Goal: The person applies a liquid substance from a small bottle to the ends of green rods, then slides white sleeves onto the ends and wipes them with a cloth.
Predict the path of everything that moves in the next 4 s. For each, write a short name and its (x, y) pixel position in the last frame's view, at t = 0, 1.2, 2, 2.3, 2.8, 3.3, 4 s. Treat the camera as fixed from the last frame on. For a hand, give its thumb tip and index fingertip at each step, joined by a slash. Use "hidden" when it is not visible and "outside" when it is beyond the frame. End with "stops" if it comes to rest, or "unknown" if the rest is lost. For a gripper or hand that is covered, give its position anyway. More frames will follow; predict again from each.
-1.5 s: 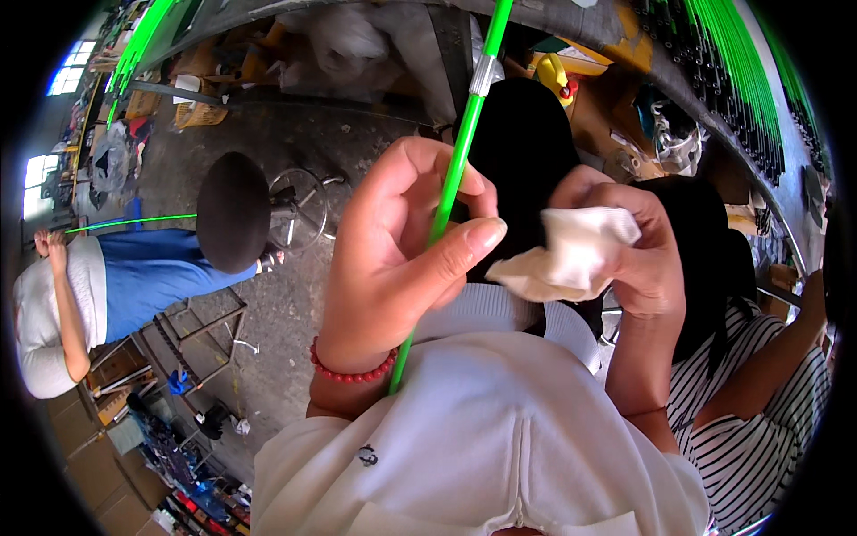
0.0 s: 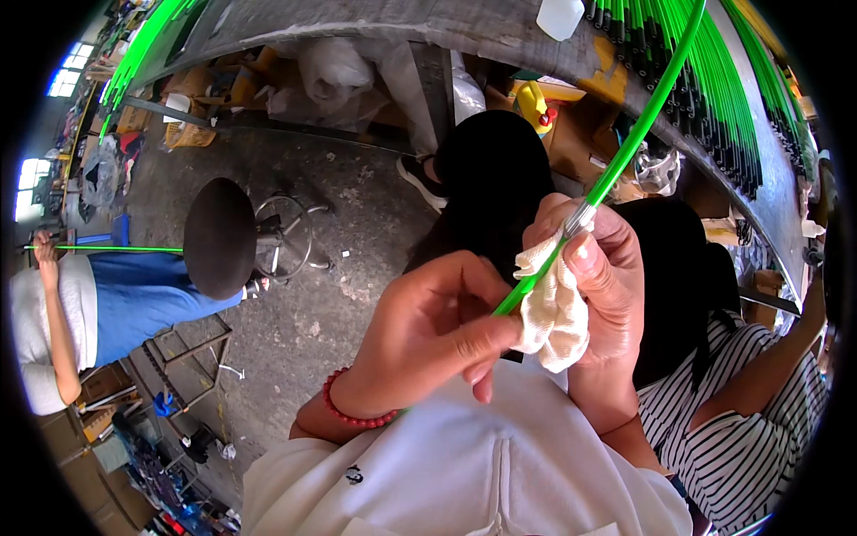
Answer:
green rod with metal sleeve: (578, 221) (556, 214) (545, 212) (549, 215) (566, 223) (565, 222) (577, 192)
off-white wiping cloth: (553, 306) (530, 273) (518, 285) (518, 286) (533, 301) (533, 293) (537, 290)
left hand: (515, 318)/(493, 319) (460, 326)/(493, 318) (483, 335)/(464, 309) (496, 343)/(461, 313) (485, 337)/(483, 344) (495, 339)/(492, 329) (474, 345)/(508, 335)
right hand: (582, 249)/(555, 232) (560, 198)/(549, 210) (561, 283)/(553, 244) (563, 277)/(554, 250) (583, 271)/(581, 247) (578, 266)/(577, 252) (568, 270)/(577, 255)

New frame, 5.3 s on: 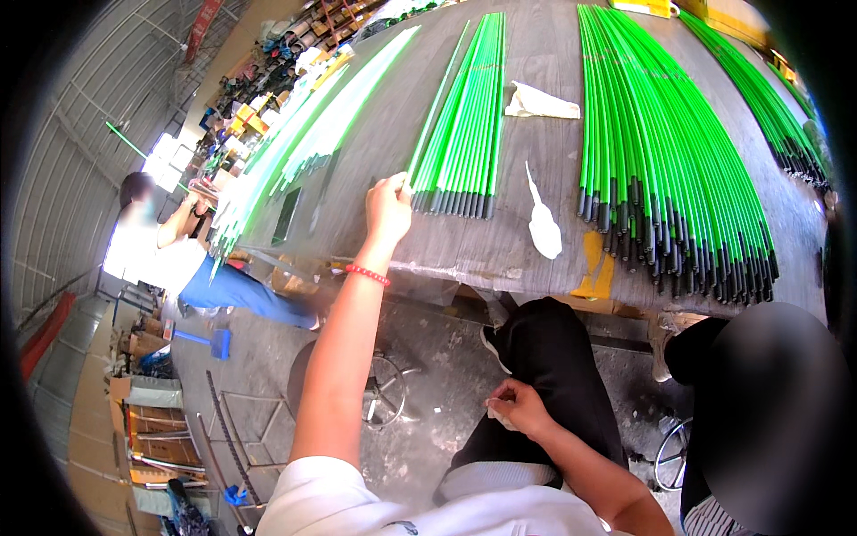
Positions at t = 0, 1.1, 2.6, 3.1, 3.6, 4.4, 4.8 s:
green rod with metal sleeve: hidden (645, 73) (499, 348) (499, 413) (462, 382) (471, 386) (503, 388)
off-white wiping cloth: (501, 413) (507, 426) (537, 432) (520, 445) (563, 427) (619, 397) (639, 452)
small white bottle with long nozzle: (544, 230) (544, 230) (544, 230) (544, 230) (544, 230) (670, 326) (700, 446)
left hand: (406, 189)/(404, 176) (658, 199)/(633, 184) (453, 463)/(464, 402) (463, 467)/(479, 415) (439, 437)/(442, 381) (451, 442)/(457, 396) (482, 451)/(480, 423)
right hand: (492, 401)/(495, 401) (491, 402)/(487, 402) (574, 363)/(514, 340) (543, 351)/(519, 366) (537, 269)/(571, 220) (689, 346)/(666, 303) (726, 486)/(725, 406)

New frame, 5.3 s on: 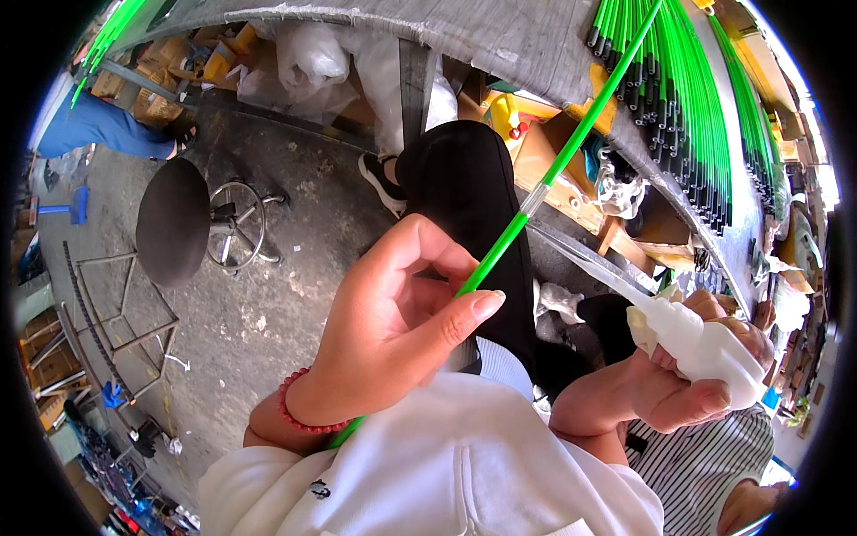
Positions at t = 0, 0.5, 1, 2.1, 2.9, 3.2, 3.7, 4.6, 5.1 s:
green rod with metal sleeve: (534, 200) (532, 201) (523, 200) (527, 210) (488, 191) (389, 153) (332, 132) (484, 218) (508, 276)
off-white wiping cloth: (645, 326) (639, 326) (632, 323) (635, 324) (605, 263) (589, 180) (575, 109) (506, 269) (492, 317)
small white bottle with long nozzle: (710, 352) (705, 354) (698, 354) (698, 357) (674, 184) (638, 91) (612, 29) (561, 35) (561, 35)
left hand: (493, 302)/(460, 281) (484, 302)/(458, 283) (474, 301)/(452, 290) (469, 299)/(461, 306) (441, 285)/(432, 276) (361, 249)/(356, 242) (309, 214)/(312, 220) (388, 302)/(412, 331) (434, 341)/(449, 359)
right hand: (725, 408)/(729, 324) (717, 410)/(719, 332) (712, 400)/(714, 342) (720, 402)/(722, 354) (693, 211)/(670, 162) (665, 101)/(613, 66) (596, 24)/(585, 32) (558, 181)/(471, 140) (538, 269)/(490, 257)

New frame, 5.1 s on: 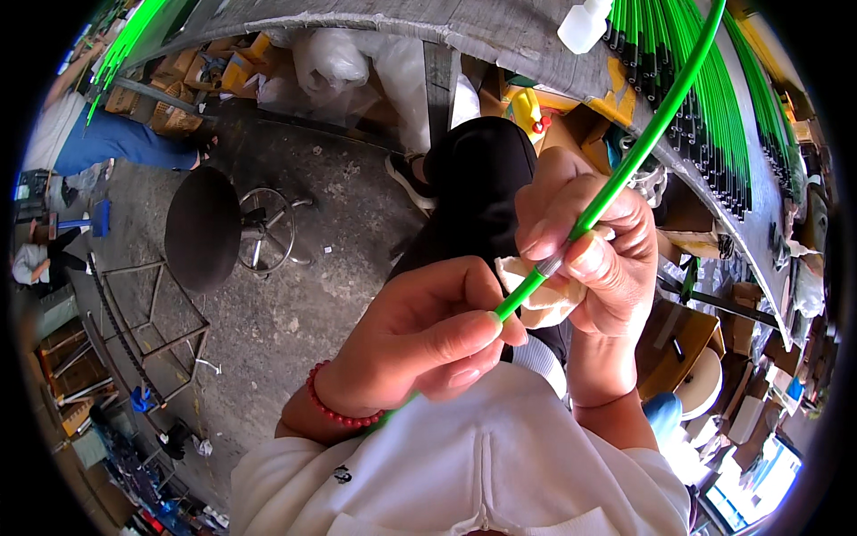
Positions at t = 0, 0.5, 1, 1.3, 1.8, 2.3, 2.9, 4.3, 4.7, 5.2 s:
green rod with metal sleeve: (553, 259) (553, 271) (529, 233) (487, 176) (475, 155) (490, 185) (503, 207) (547, 239) (537, 236) (539, 239)
off-white wiping cloth: (542, 295) (545, 298) (532, 291) (548, 255) (531, 288) (529, 308) (536, 220) (534, 239) (515, 235) (552, 322)
left hand: (488, 321)/(499, 340) (491, 319)/(497, 349) (495, 273)/(494, 301) (496, 256)/(479, 221) (505, 251)/(486, 224) (521, 268)/(503, 234) (520, 283)/(494, 264) (529, 297)/(536, 307) (515, 290)/(520, 315) (504, 283)/(522, 320)
right hand: (582, 249)/(536, 242) (573, 278)/(533, 259) (526, 225)/(522, 234) (601, 157)/(546, 175) (553, 257)/(543, 228) (534, 312)/(542, 284) (559, 247)/(579, 227) (567, 271)/(593, 253) (567, 231)/(576, 212) (569, 266)/(522, 248)

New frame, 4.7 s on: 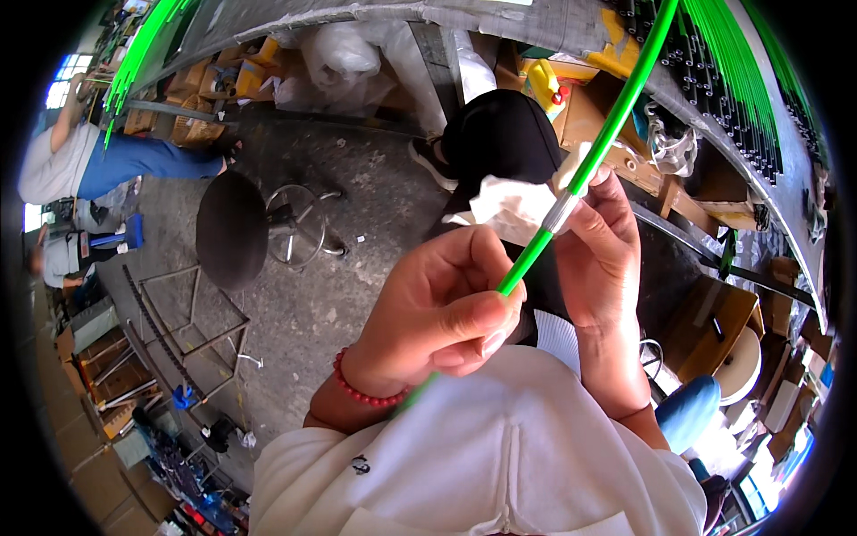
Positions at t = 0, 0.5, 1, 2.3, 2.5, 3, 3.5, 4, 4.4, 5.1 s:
green rod with metal sleeve: (561, 210) (562, 213) (609, 12) outside outside stops
off-white wiping cloth: (516, 208) (549, 303) (585, 154) (476, 250) (477, 252) (478, 254) (464, 239) (523, 137) (516, 145) (571, 172)
small white bottle with long nozzle: outside outside outside outside outside outside (338, 20) (433, 237) (454, 276) (461, 329)
left hand: (497, 269)/(515, 296) (489, 260)/(518, 301) (317, 333)/(328, 305) outside (396, 4)/outside outside outside (448, 140)/(464, 146) (499, 188)/(506, 194) (548, 252)/(550, 257)
right hand: (572, 199)/(581, 177) (564, 238)/(512, 221) (659, 44)/(533, 16) (449, 211)/(445, 214) (448, 212)/(445, 213) (451, 211)/(450, 211) (469, 213)/(454, 204) (552, 134)/(558, 129) (539, 226)/(552, 204) (598, 212)/(632, 211)

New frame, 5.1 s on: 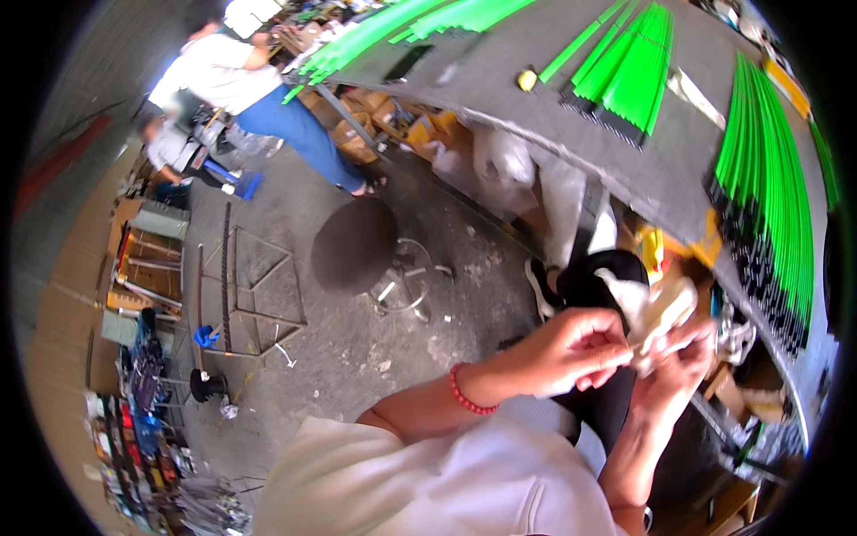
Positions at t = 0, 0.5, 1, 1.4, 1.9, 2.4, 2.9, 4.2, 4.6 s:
green rod with metal sleeve: hidden hidden hidden hidden hidden hidden hidden (692, 41) (768, 121)
off-white wiping cloth: (652, 311) (665, 346) (645, 396) (662, 380) (627, 438) (715, 422) (686, 429) (688, 431) (677, 439)
small white bottle with long nozzle: (556, 385) (554, 411) (564, 414) (562, 412) (637, 370) (683, 375) (714, 378) (706, 388) (698, 391)
left hand: (625, 353)/(623, 360) (616, 362)/(603, 373) (616, 382)/(609, 381) (608, 386)/(604, 381) (628, 331)/(621, 324) (674, 321)/(670, 317) (745, 336)/(745, 330) (680, 131)/(673, 107) (693, 188)/(684, 150)
right hand: (659, 335)/(677, 342) (704, 335)/(693, 322) (635, 378)/(630, 370) (693, 358)/(682, 356) (606, 407)/(605, 359) (732, 402)/(728, 406) (704, 396)/(705, 359) (720, 400)/(714, 378) (714, 404)/(712, 378)

